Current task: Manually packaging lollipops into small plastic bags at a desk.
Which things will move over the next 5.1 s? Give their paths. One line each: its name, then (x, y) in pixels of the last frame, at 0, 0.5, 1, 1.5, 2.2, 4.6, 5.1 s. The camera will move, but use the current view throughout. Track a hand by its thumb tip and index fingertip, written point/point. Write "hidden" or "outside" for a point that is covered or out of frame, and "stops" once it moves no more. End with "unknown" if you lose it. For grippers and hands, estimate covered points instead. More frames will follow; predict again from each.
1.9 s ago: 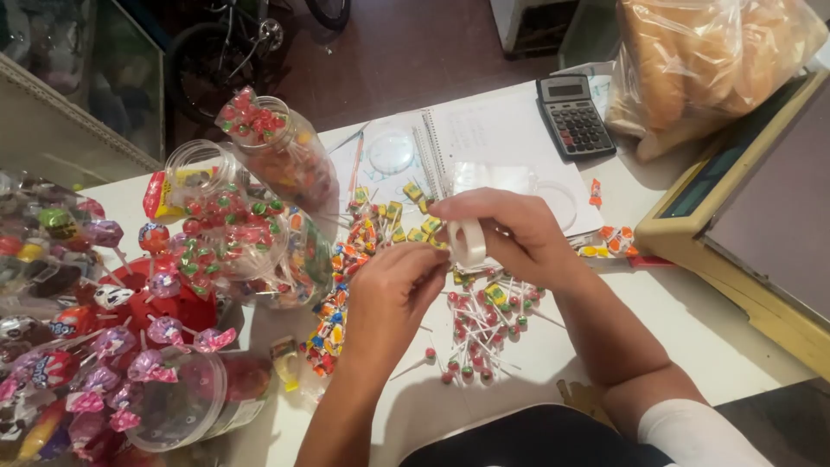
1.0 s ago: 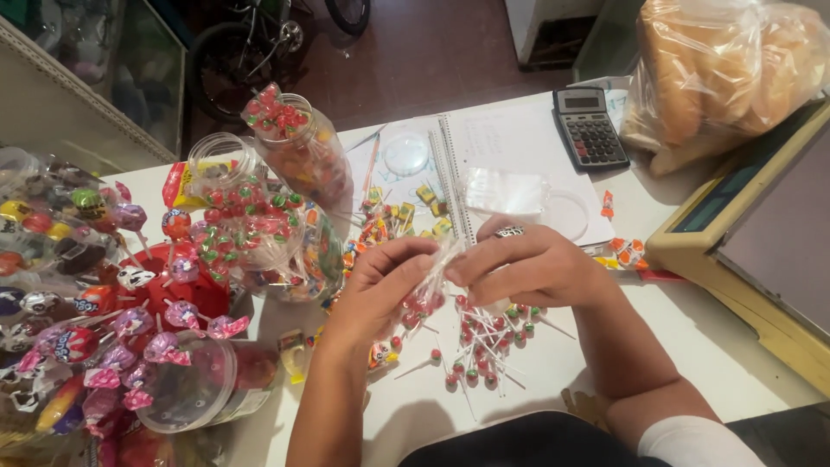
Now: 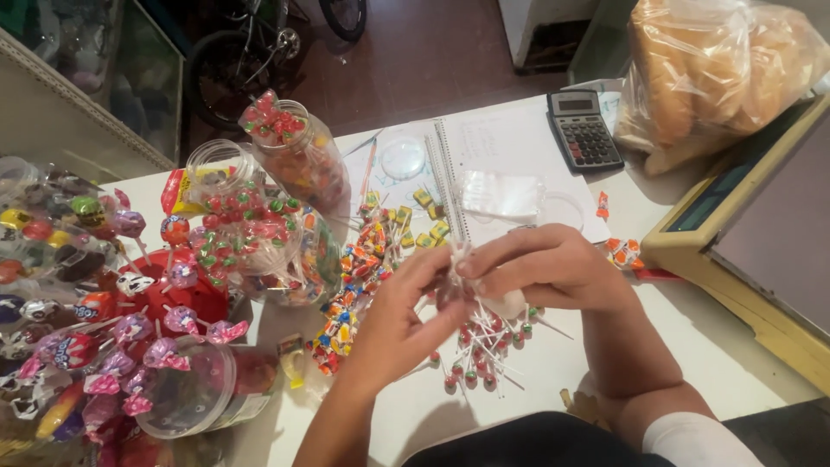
roll of clear tape: (506, 302) (464, 277) (436, 271) (436, 247) (459, 275) hidden hidden
small clear bag of lollipops: (451, 283) (415, 260) (412, 255) (431, 284) (398, 245) hidden hidden
left hand: (471, 302)/(475, 256) (417, 266)/(417, 235) (418, 258)/(410, 233) (441, 292)/(441, 272) (410, 239)/(403, 223) unknown
right hand: (505, 291)/(482, 292) (479, 261)/(459, 244) (446, 270)/(427, 274) (453, 221)/(416, 269) (481, 287)/(469, 302) unknown

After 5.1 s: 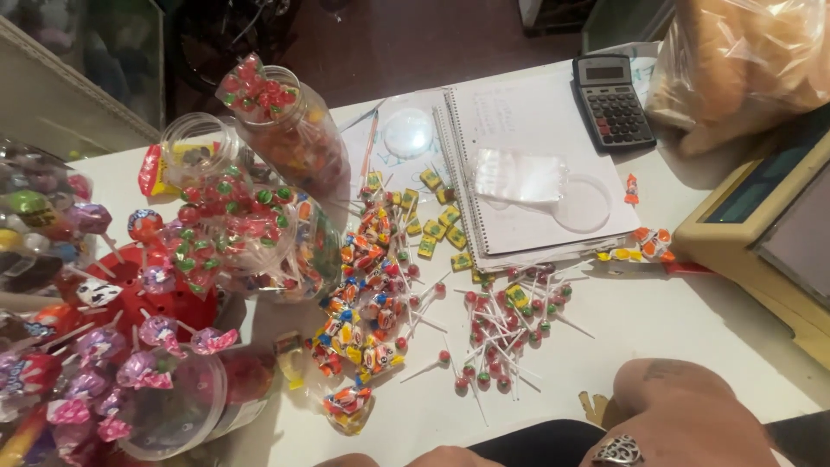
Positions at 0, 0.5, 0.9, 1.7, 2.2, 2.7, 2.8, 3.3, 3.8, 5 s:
roll of clear tape: hidden hidden (590, 305) (654, 326) stops
small clear bag of lollipops: hidden hidden (397, 389) (485, 293) (488, 310) (461, 283) (456, 282) (428, 305) (126, 174) (195, 204)

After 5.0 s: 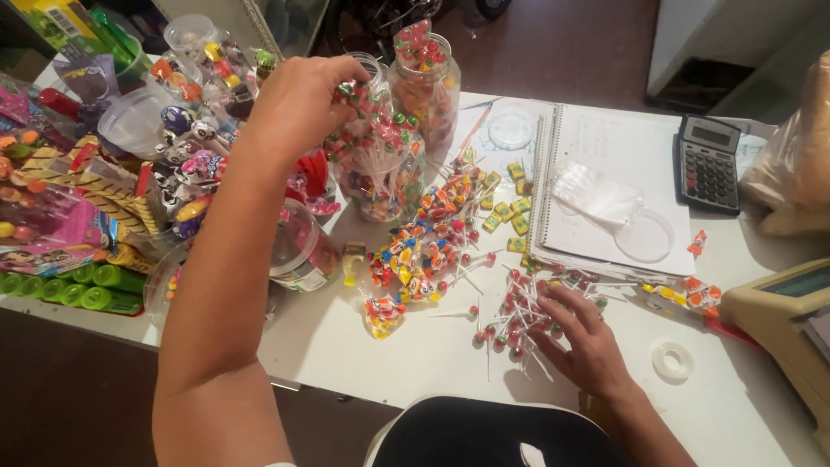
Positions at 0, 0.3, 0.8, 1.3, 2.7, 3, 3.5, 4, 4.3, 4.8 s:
small clear bag of lollipops: (355, 96) (345, 89) (320, 65) (506, 328) (20, 181) (24, 183) (27, 186) (36, 200) (32, 201) (65, 199)
left hand: (344, 110)/(364, 82) (360, 117)/(342, 81) (337, 81)/(331, 69) (491, 344)/(491, 314) (38, 182)/outside (33, 187)/(1, 202) (36, 186)/outside (30, 189)/(2, 197) outside (68, 215)/(62, 211)
right hand: (533, 332)/(539, 301) (531, 335)/(537, 302) (531, 335)/(538, 302) (493, 346)/(505, 288) (507, 331)/(525, 282) stops

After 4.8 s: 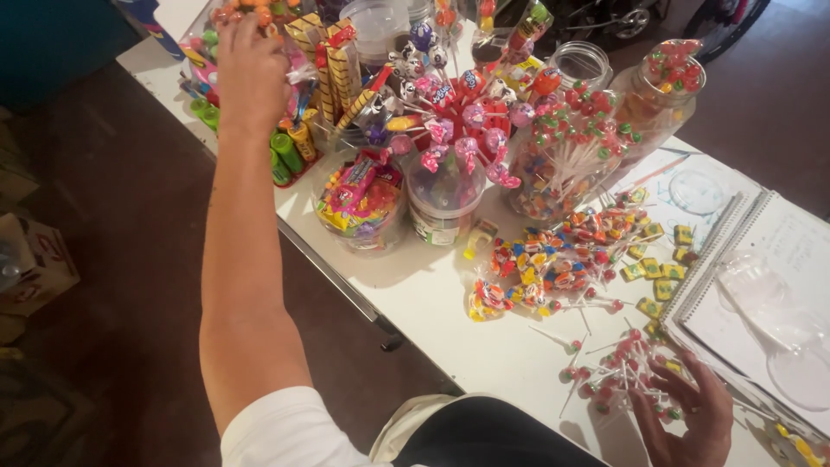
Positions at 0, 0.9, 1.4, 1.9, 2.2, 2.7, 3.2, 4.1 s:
small clear bag of lollipops: (293, 67) hidden hidden hidden (281, 19) (208, 44) (514, 302) hidden
left hand: (288, 82)/(286, 76) (295, 84)/(299, 67) (291, 86)/(289, 64) (285, 79)/(281, 48) (278, 49)/outside (214, 44)/(177, 15) (538, 323)/(555, 286) (537, 257)/(539, 254)
right hand: (632, 393)/(691, 358) (633, 389)/(692, 358) (635, 395)/(696, 362) (632, 395)/(692, 359) (634, 393)/(691, 361) (636, 394)/(694, 359) (623, 385)/(659, 360) (626, 400)/(634, 392)

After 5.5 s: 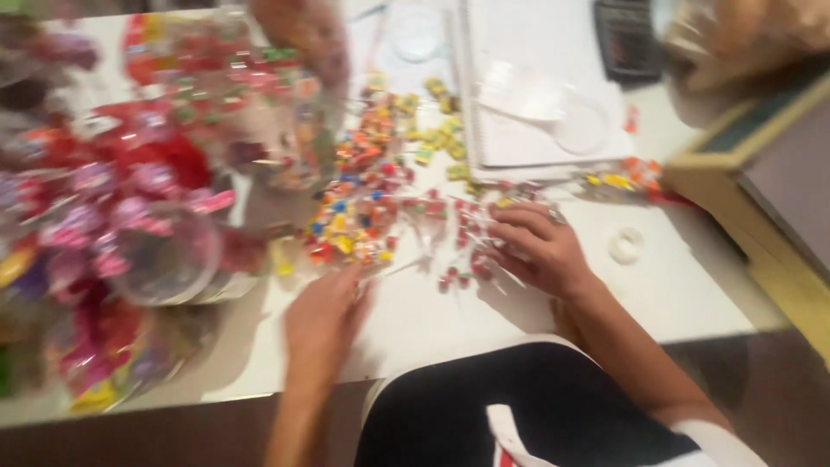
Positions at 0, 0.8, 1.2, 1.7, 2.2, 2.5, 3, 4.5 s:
left hand: (366, 294)/(361, 268) (427, 103)/(417, 77) (400, 70)/(386, 62) (369, 94)/(362, 91) (370, 116)/(350, 105) (369, 112)/(337, 99) (358, 105)/(361, 103) (399, 153)/(400, 145)
right hand: (490, 248)/(487, 230) (498, 263)/(492, 250) (504, 261)/(497, 246) (495, 260)/(488, 246) (495, 264)/(490, 250) (493, 264)/(487, 249) (494, 262)/(488, 249) (476, 228)/(472, 193)

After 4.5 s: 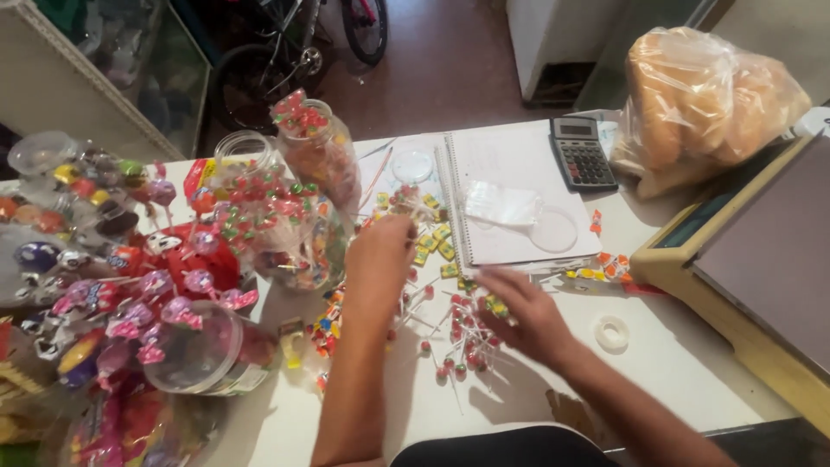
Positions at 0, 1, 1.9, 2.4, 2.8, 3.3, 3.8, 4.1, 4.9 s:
bunch of red and green lollipops: hidden (414, 196) (415, 190) (420, 198) (417, 200) (426, 199) (445, 224) (454, 230) (450, 240)
left hand: (409, 246)/(411, 240) (434, 208)/(403, 172) (433, 203)/(427, 205) (437, 206)/(433, 203) (428, 205)/(428, 198) (437, 205)/(443, 195) (445, 220)/(447, 209) (447, 221)/(453, 207) (460, 228)/(458, 227)
right hand: (475, 311)/(469, 279) (457, 202)/(450, 199) (449, 213)/(450, 209) (449, 216)/(447, 208) (447, 220)/(448, 207) (450, 218)/(448, 208) (449, 220)/(438, 213) (454, 225)/(443, 213) (439, 243)/(442, 195)

